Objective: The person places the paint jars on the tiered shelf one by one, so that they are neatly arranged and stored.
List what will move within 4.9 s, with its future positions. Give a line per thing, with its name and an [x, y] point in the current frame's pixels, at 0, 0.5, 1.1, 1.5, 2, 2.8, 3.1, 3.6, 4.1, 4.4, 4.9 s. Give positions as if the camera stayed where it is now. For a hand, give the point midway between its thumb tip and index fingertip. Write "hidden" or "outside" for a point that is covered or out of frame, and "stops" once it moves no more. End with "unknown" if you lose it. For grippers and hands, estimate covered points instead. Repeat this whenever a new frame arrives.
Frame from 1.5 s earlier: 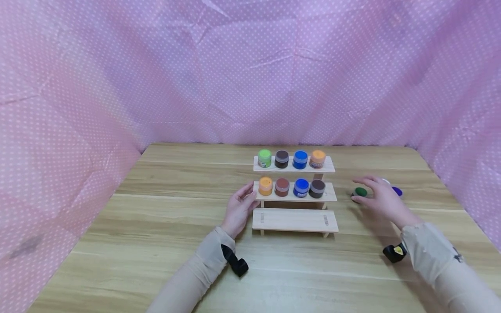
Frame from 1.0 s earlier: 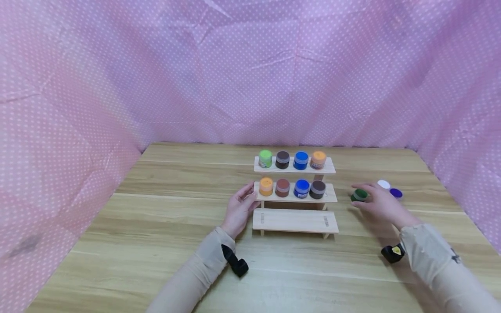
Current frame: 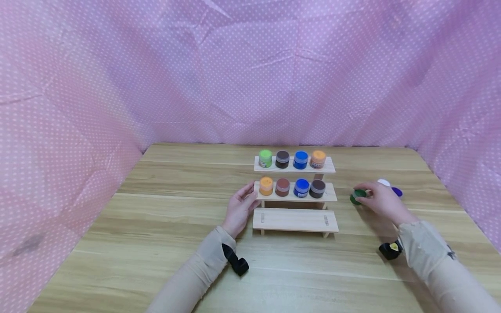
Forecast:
dark green paint jar: [358, 197] [357, 197] [354, 196] [353, 186] [348, 181] [329, 192] [317, 195] [301, 200] [281, 199] [275, 203] [273, 209]
right hand: [356, 195] [355, 196] [354, 193] [353, 185] [349, 182] [329, 193] [316, 197] [297, 203] [276, 202] [270, 206] [267, 211]

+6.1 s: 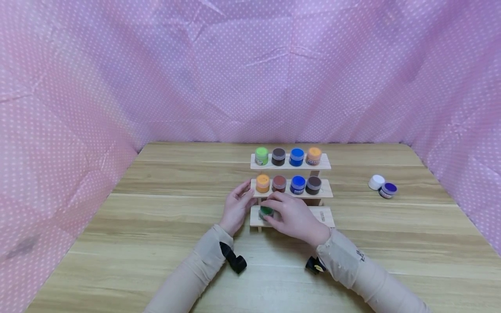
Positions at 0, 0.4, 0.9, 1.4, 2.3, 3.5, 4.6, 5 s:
right hand: [260, 214] [264, 212] [280, 213] [299, 212] [346, 203] [388, 182] [386, 187] [388, 188]

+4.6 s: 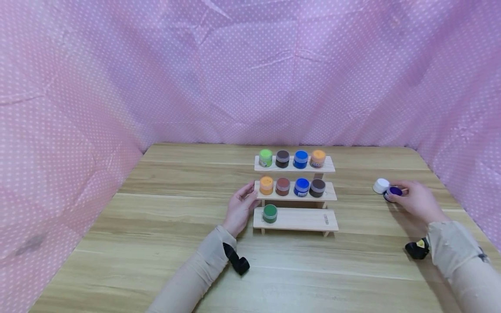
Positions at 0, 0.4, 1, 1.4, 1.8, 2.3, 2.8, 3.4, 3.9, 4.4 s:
purple paint jar: [393, 194] [396, 196] [395, 181] [385, 174] [375, 175] [353, 179] [338, 193] [317, 209] [298, 209] [293, 208]
right hand: [391, 190] [393, 192] [396, 178] [389, 171] [377, 173] [352, 179] [335, 193] [312, 210] [294, 212] [288, 210]

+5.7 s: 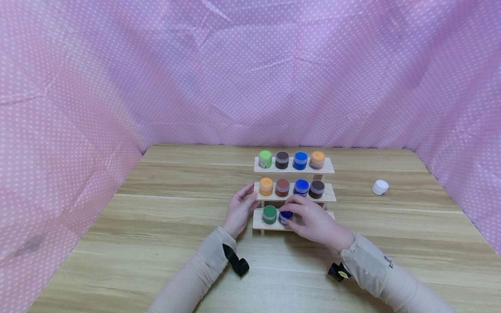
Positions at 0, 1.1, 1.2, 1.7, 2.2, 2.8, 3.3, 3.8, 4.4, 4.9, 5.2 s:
right hand: [281, 219] [298, 213] [300, 212] [314, 212] [323, 210] [349, 190] [371, 178] [380, 176] [378, 181] stops

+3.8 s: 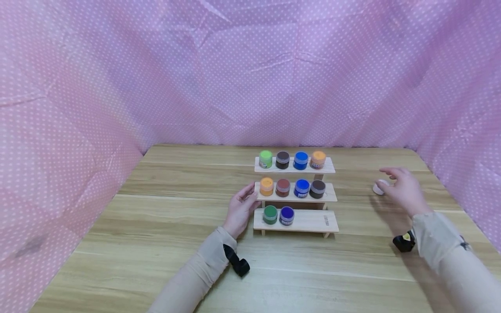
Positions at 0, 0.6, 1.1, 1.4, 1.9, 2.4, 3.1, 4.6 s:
white paint jar: [380, 187] [381, 186] [381, 187] [381, 186] [380, 187] [381, 186] [375, 183] [338, 199]
right hand: [382, 176] [379, 182] [379, 182] [378, 183] [379, 184] [378, 184] [374, 180] [336, 202]

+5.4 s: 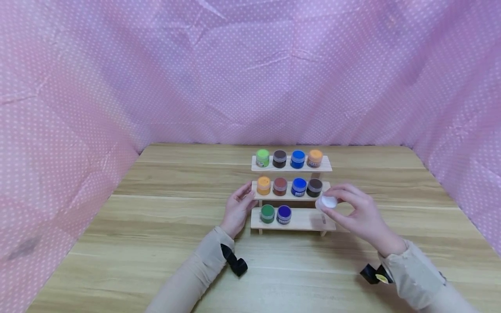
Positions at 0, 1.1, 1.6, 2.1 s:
white paint jar: [326, 203] [309, 212] [305, 214] [301, 216]
right hand: [325, 207] [304, 214] [299, 217] [295, 220]

